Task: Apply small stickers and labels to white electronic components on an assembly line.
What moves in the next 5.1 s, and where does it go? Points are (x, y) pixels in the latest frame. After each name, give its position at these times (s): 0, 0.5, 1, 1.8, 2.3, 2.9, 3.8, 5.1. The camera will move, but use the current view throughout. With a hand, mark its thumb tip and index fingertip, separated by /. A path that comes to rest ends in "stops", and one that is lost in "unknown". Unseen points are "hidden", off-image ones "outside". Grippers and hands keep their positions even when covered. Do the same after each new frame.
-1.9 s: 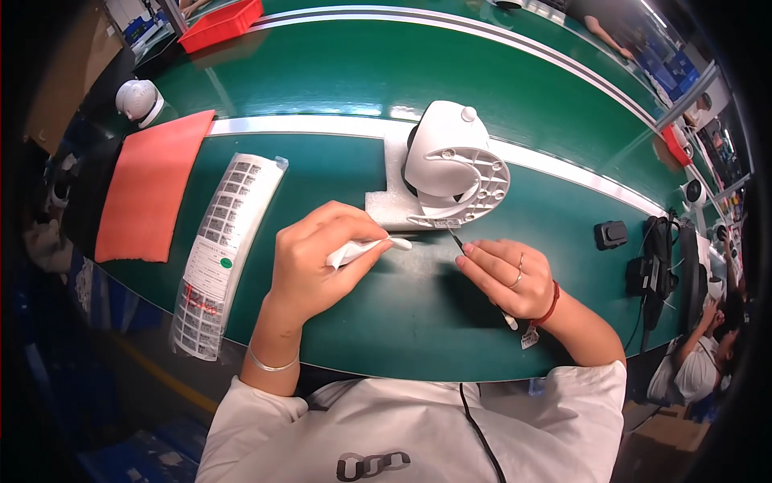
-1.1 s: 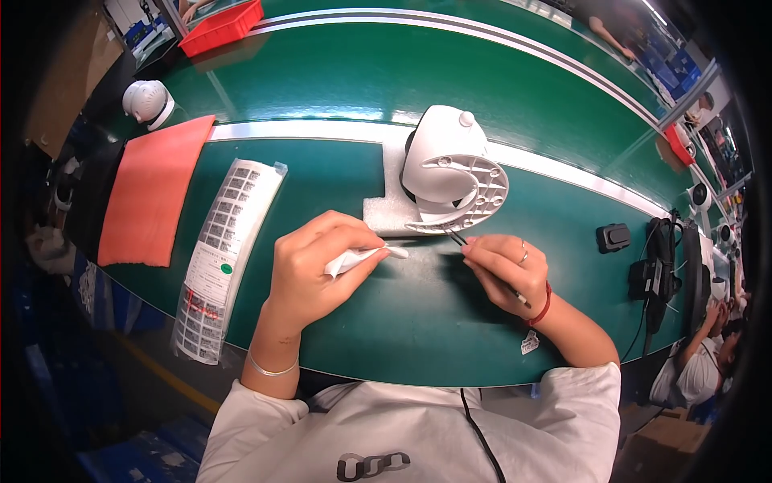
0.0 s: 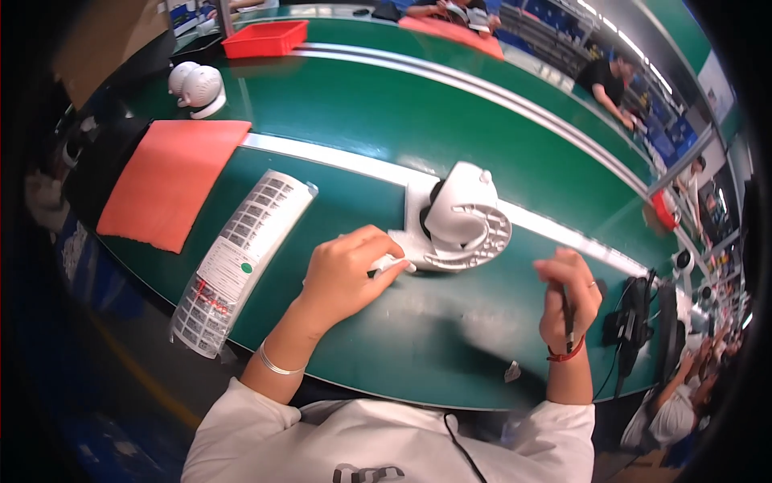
white dome camera with curved base: (464, 215) (473, 201) (515, 140) (521, 145) stops
black tweezers: (566, 312) (517, 194) (491, 165) (512, 247) (523, 389) (540, 471) hidden hidden
folded white label backing paper: (388, 262) (333, 205) (331, 210) (343, 186) (492, 373) (544, 459) hidden hidden
left hand: (397, 264)/(392, 255) (368, 221)/(370, 208) (383, 237)/(368, 209) (362, 219)/(312, 156) (462, 404)/(500, 384) (430, 393)/(452, 350) (429, 389)/(445, 343) (199, 325)/(206, 321)
right hand: (542, 282)/(530, 263) (499, 211)/(513, 199) (496, 167)/(503, 160) (488, 239)/(494, 215) (491, 381)/(499, 372) (544, 457)/(536, 457) (492, 420)/(490, 423) (531, 457)/(531, 458)

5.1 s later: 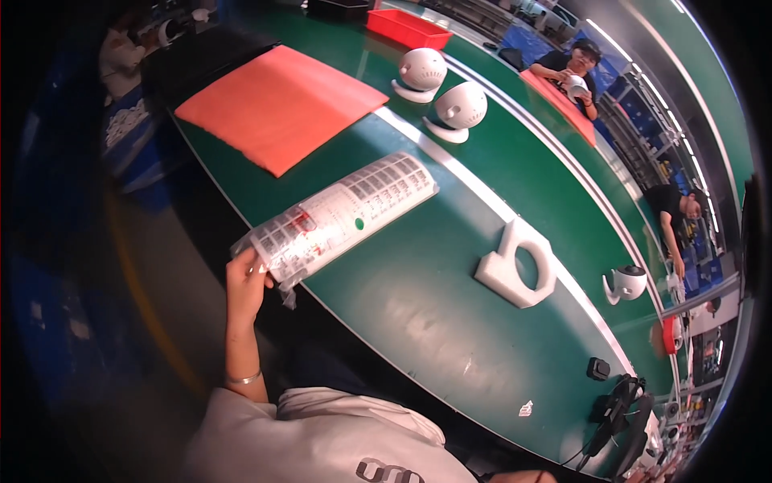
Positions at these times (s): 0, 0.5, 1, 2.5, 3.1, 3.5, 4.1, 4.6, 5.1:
white dome camera with curved base: (458, 110) (458, 110) (487, 127) (555, 247) (535, 254) (541, 259) stops
white dome camera with curved base: (421, 74) (421, 74) (421, 74) (421, 74) (421, 74) (421, 74) (421, 74) (421, 74) (540, 166)
black tweezers: hidden (495, 195) (460, 160) (587, 244) (574, 265) (556, 311) (544, 382) (568, 224) (515, 193)
plastic bag of label sheets: (338, 220) (345, 218) (335, 231) (376, 229) (366, 218) stops
sheet of printed labels: hidden hidden (243, 292) (334, 287) (192, 272) (294, 281) (462, 373) (414, 328) (421, 323)
blank white label backing sheet: hidden hidden hidden hidden hidden hidden (412, 408) (459, 327) (437, 289)
left hand: (263, 255)/(272, 255) (270, 260)/(275, 251) (215, 300)/(213, 282) (311, 292)/(332, 270) (127, 305)/(138, 294) (258, 353)/(299, 316) (418, 408)/(461, 344) (404, 328)/(395, 309) (407, 333)/(396, 318)
right hand: outside (490, 203)/(493, 193) (473, 163)/(475, 159) (569, 259)/(571, 243) (554, 279)/(565, 262) (551, 314)/(533, 291) (514, 379)/(518, 350) (568, 223)/(566, 220) (510, 197)/(516, 182)

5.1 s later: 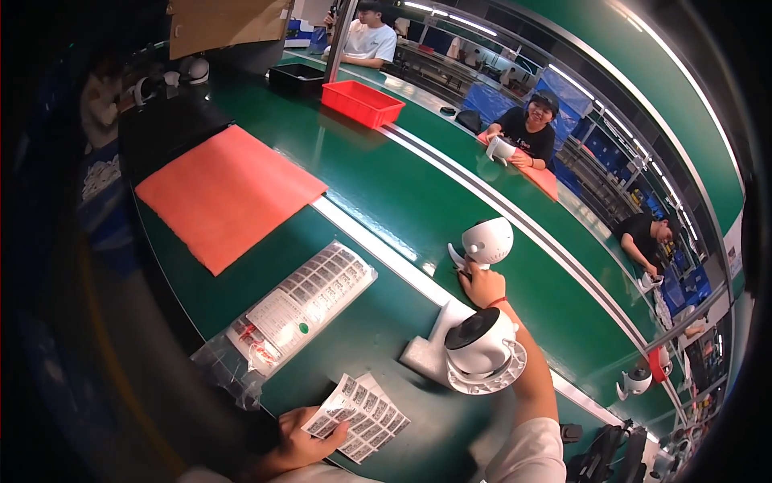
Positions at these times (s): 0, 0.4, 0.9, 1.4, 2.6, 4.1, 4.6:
white dome camera with curved base: (485, 244) (522, 279) (554, 384) (554, 398) stops
black tweezers: (466, 272) (504, 301) (519, 402) (503, 467) (494, 441) (512, 439) (481, 430)
sheet of printed labels: (357, 418) (357, 418) (349, 409) (420, 424) (427, 439) (404, 436) (377, 435)
blank white label backing sheet: (372, 385) (374, 385) (383, 391) hidden hidden (325, 386) (325, 386)
left hand: (344, 426)/(330, 413) (347, 421)/(331, 403) (338, 409)/(325, 386) (400, 429)/(385, 369) (414, 422)/(414, 414) (386, 430)/(393, 387) (363, 423)/(365, 388)
right hand: (460, 276)/(467, 259) (500, 307)/(511, 305) (513, 405)/(528, 397) (476, 447)/(502, 417) (478, 439)/(483, 435) (498, 441)/(512, 441) (470, 410)/(477, 408)

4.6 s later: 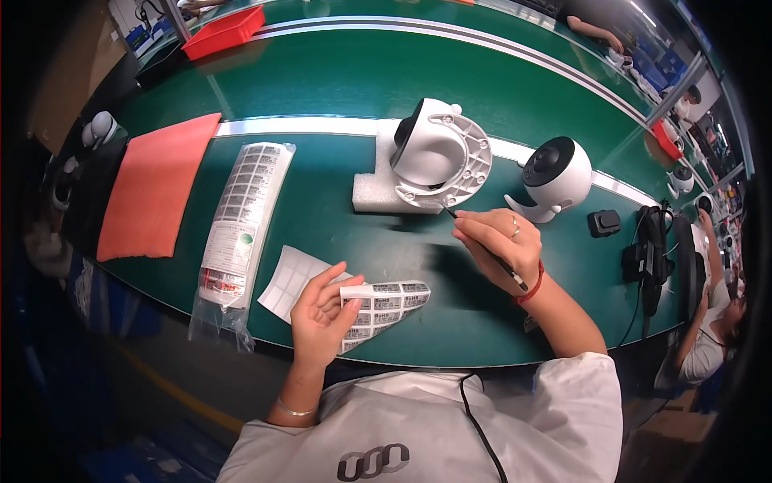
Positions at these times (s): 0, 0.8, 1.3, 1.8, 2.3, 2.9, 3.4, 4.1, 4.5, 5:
white dome camera with curved base: (439, 153) (439, 153) (439, 153) (440, 153) (453, 50) (563, 102) stops
white dome camera with curved base: (554, 178) (554, 178) (554, 178) (554, 178) (554, 178) (554, 178) (563, 168) (417, 159) (426, 156) (471, 62)
black tweezers: (487, 250) (493, 220) (464, 245) (465, 117) (428, 75) (489, 162) (541, 202) (472, 147) (499, 156) (457, 92)
sheet of printed labels: (381, 308) (381, 308) (381, 308) (384, 306) (387, 305) (382, 306) (387, 305) (381, 296) (392, 301) (398, 315)
right hand: (462, 231)/(464, 223) (459, 218)/(461, 208) (439, 226)/(444, 218) (461, 148)/(469, 124) (437, 76)/(439, 79) (472, 161)/(478, 156) (549, 207)/(556, 201) (447, 190)/(444, 145) (458, 180)/(469, 144) (459, 87)/(469, 86)

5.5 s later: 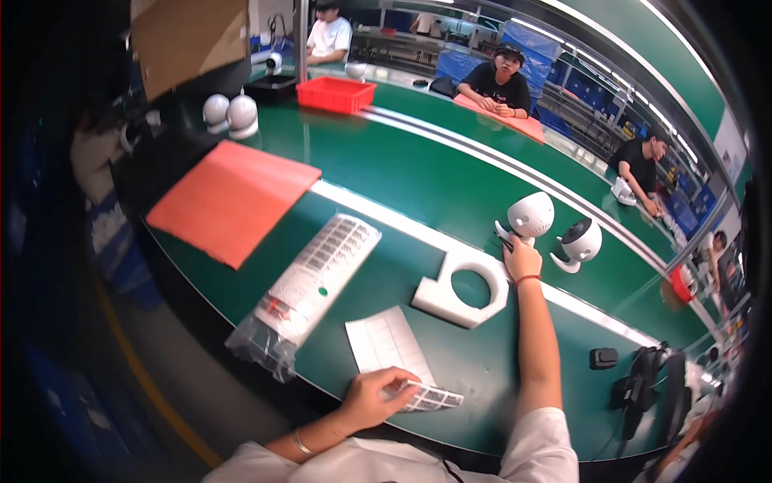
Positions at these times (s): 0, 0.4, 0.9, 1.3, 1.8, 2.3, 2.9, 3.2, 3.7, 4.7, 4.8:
white dome camera with curved base: (528, 217) (547, 221) (643, 279) stops
black tweezers: (507, 243) (516, 234) (507, 231) (501, 227) (646, 395) (665, 392) (684, 389) (664, 360) (691, 386) (604, 374) (611, 361)
sheet of printed labels: (427, 397) (417, 394) (411, 392) (423, 391) (434, 336) (414, 331) (407, 327) (405, 327) (409, 328) (454, 340) (456, 338)
left hand: (415, 387)/(415, 379) (402, 382)/(403, 374) (393, 374)/(394, 367) (411, 371)/(414, 357) (416, 306)/(416, 290) (401, 298)/(401, 284) (389, 287)/(396, 274) (392, 288)/(396, 276) (394, 290)/(397, 279) (436, 319)/(432, 308) (432, 316)/(428, 305)
right hand: (507, 245)/(512, 238) (511, 229)/(514, 237) (505, 216)/(484, 242) (498, 215)/(478, 240) (637, 380)/(598, 372) (665, 430)/(662, 404) (670, 365)/(654, 372) (699, 391)/(672, 399) (688, 382)/(659, 386) (556, 371)/(561, 349) (559, 381)/(560, 329)

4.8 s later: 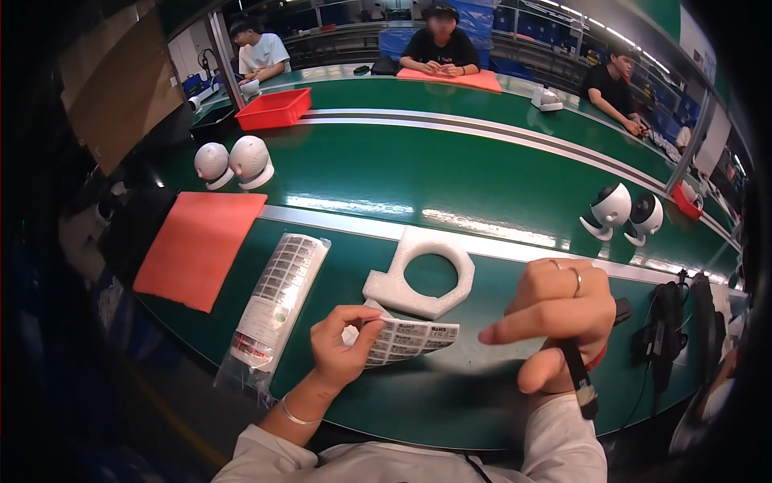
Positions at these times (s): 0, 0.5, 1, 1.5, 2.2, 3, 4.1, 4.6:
white dome camera with curved base: (251, 161) (251, 161) (251, 161) (271, 158) (391, 210) (433, 276) (447, 264) (452, 269)
black tweezers: (575, 368) (416, 237) (292, 203) (297, 189) (478, 213) (476, 280) (490, 285) (560, 293)
sheet of printed labels: (409, 339) (355, 391) (362, 394) (361, 397) (375, 399) (375, 348) (388, 364) (384, 365)
white foam ring fixture: (422, 275) (422, 275) (422, 275) (422, 275) (422, 275) (402, 284) (417, 291) (405, 294)
left hand: (376, 322)/(368, 311) (335, 383)/(317, 368) (352, 384)/(344, 365) (354, 389)/(347, 374) (360, 384)/(358, 373) (381, 311)/(373, 266) (407, 333)/(402, 289) (363, 335)/(366, 311)
right hand: (493, 404)/(492, 332) (393, 233)/(373, 217) (293, 195)/(281, 187) (300, 180)/(301, 177) (457, 228)/(464, 219) (456, 277)/(474, 254) (468, 276)/(484, 257) (519, 272)/(530, 267)

